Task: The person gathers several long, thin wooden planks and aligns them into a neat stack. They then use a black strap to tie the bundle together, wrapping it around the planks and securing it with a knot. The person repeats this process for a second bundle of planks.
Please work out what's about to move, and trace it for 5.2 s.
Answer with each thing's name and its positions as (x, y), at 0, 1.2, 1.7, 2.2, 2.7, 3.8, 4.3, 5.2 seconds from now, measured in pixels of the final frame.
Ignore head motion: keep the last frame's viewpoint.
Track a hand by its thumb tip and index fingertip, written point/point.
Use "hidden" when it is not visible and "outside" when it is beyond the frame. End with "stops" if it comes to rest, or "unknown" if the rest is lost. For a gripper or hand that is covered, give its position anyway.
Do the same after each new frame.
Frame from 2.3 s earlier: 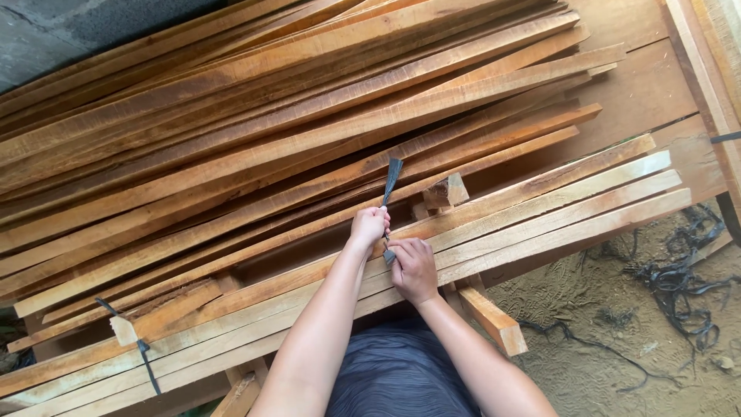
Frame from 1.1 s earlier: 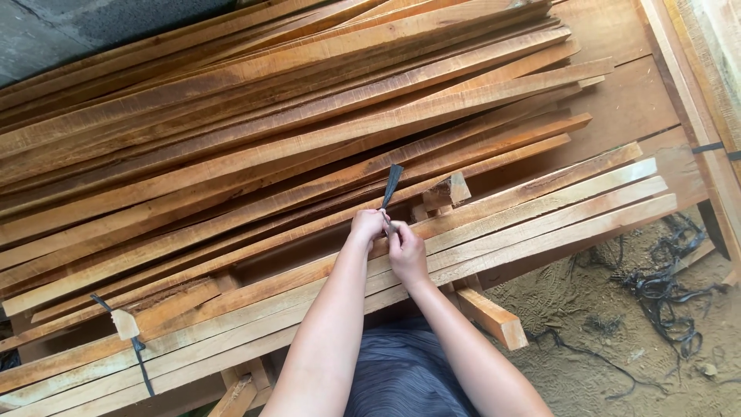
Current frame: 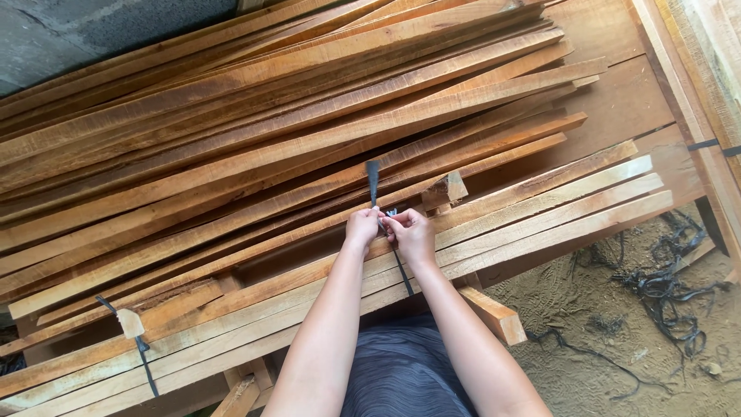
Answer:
left hand: (378, 208)/(385, 219) (385, 205)/(391, 214) (387, 225)/(400, 216) (385, 229)/(387, 224) (381, 227)/(381, 227) (386, 228)/(384, 228) (387, 229)/(388, 230) (389, 228)/(390, 229)

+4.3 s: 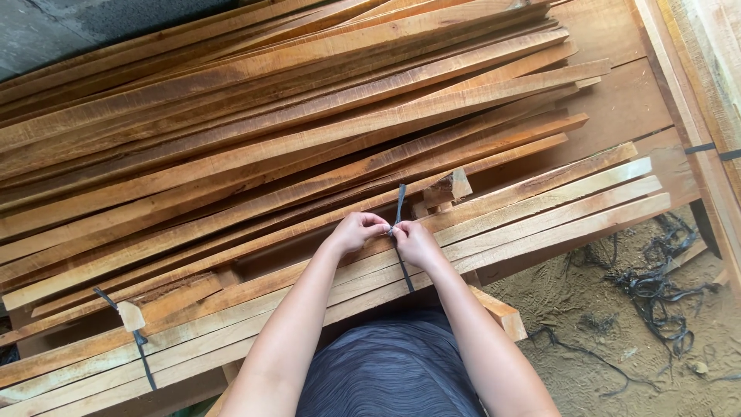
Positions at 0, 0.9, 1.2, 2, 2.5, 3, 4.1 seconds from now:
left hand: (386, 229)/(387, 230) (388, 228)/(389, 229) (386, 226)/(388, 228) (389, 227)/(390, 230) (376, 221)/(377, 221) (379, 218)/(378, 216) (381, 226)/(380, 223)
right hand: (392, 231)/(392, 234) (393, 229)/(393, 232) (391, 230)/(387, 236) (397, 232)/(405, 240) (392, 251)/(400, 257) (381, 221)/(383, 215) (385, 196)/(388, 192)

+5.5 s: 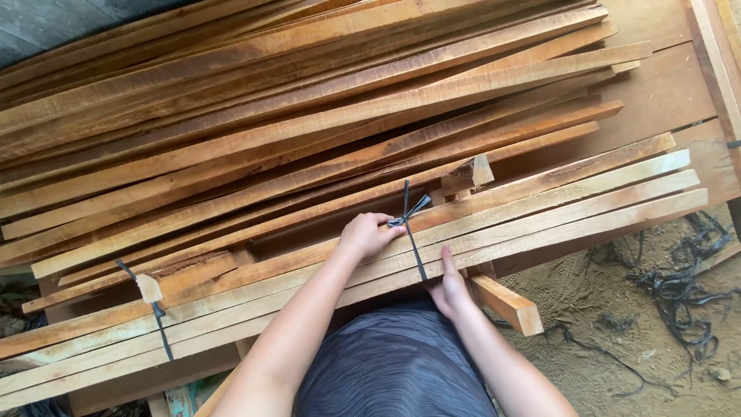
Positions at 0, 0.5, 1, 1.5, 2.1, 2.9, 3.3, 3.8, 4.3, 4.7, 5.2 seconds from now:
black tie strap: (409, 229) (409, 229) (409, 229) (409, 229) (409, 229) (409, 229) (398, 218) (409, 225) stops
left hand: (406, 232)/(393, 220) (404, 233)/(397, 231) (400, 294)/(389, 225) (413, 248)/(385, 208) (411, 218)/(403, 230) (403, 289)/(396, 219) (402, 289)/(397, 217) (418, 259)/(389, 203) (425, 218)/(402, 223) (419, 223)/(398, 220) (342, 301)/(328, 236)
right hand: (446, 249)/(434, 248) (454, 246)/(437, 241) (453, 244)/(437, 238) (456, 246)/(430, 243) (456, 247)/(437, 243) (411, 234)/(420, 219) (401, 215)/(402, 215) (438, 264)/(431, 276) (434, 238)/(421, 235) (433, 246)/(419, 247) (366, 301)/(350, 239)

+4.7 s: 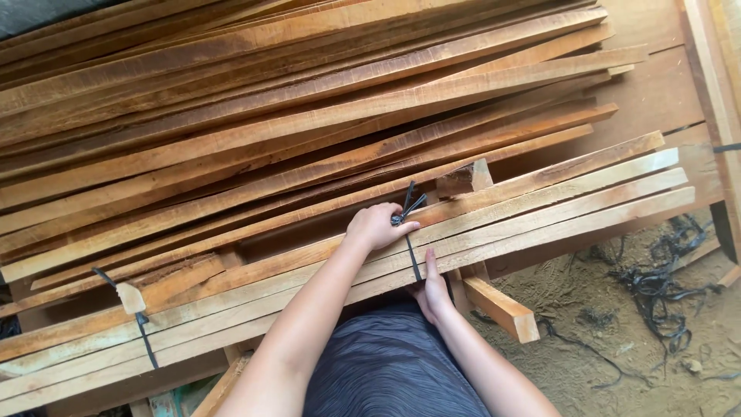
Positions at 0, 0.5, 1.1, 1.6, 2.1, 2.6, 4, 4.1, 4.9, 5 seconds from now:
bundle of long wooden planks: (306, 281) (305, 277) (313, 281) (306, 280) (308, 298) (310, 323) (319, 325) (317, 312) (319, 318) (316, 312)
left hand: (420, 231)/(397, 225) (339, 308)/(326, 242) (349, 318)/(334, 260) (305, 326)/(292, 324) (334, 319)/(333, 303) (357, 336)/(355, 327) (508, 252)/(470, 256) (505, 255)/(469, 261) (307, 345)/(296, 297) (305, 342)/(298, 302)
right hand: (432, 252)/(418, 251) (364, 309)/(349, 246) (335, 274)/(363, 241) (330, 274)/(359, 233) (348, 327)/(365, 267) (367, 348)/(361, 304) (469, 274)/(448, 263) (469, 268)/(443, 258) (354, 343)/(343, 295) (348, 341)/(337, 300)

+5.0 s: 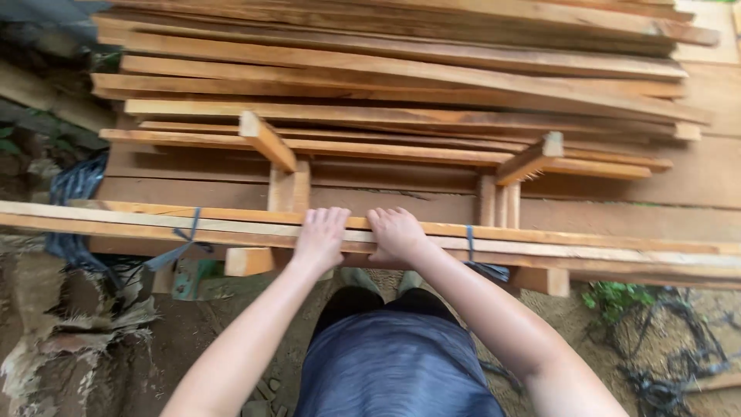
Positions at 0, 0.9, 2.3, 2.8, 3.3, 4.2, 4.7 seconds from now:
bundle of long wooden planks: (347, 236) (269, 237) (274, 237) (328, 240) (346, 242) (337, 223) (343, 226)
left hand: (334, 251)/(343, 210) (131, 233)/(85, 233) (228, 279)/(241, 277) (335, 231)/(357, 244) (339, 233)/(363, 244) (333, 237)/(352, 244) (338, 243)/(355, 243)
right hand: (372, 259)/(376, 221) (217, 206)/(226, 195) (256, 211)/(272, 202) (364, 218)/(377, 223) (374, 222)/(385, 232) (356, 210)/(387, 213) (358, 217)/(381, 200)

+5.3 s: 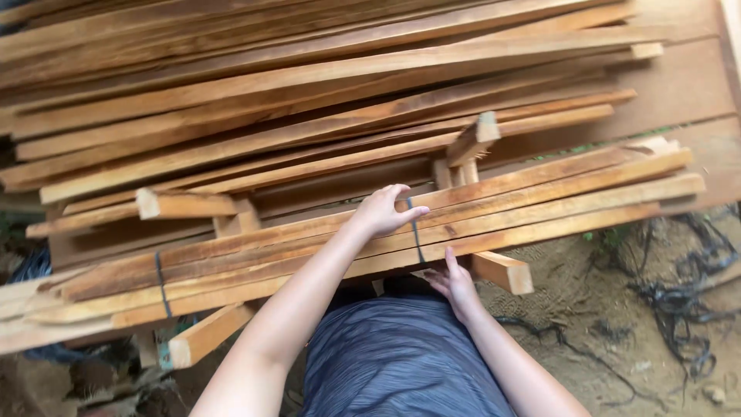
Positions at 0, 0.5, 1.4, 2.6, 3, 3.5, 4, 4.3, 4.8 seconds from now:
bundle of long wooden planks: (318, 250) (331, 250) (320, 252) (302, 264) (274, 274) (279, 277) (265, 280) (263, 279) (305, 270)
left hand: (424, 209)/(407, 188) (445, 217)/(418, 204) (370, 234)/(354, 207) (318, 248)/(300, 226) (80, 332)/(76, 339) (141, 316)/(161, 315) (134, 320)/(166, 318) (95, 331)/(72, 328) (333, 276)/(318, 237)
right hand: (448, 250)/(431, 259) (468, 230)/(443, 224) (403, 262)/(407, 264) (305, 219)/(319, 213) (161, 291)/(168, 257) (140, 302)/(174, 263) (120, 305)/(119, 276) (256, 259)/(260, 247) (353, 264)/(377, 236)

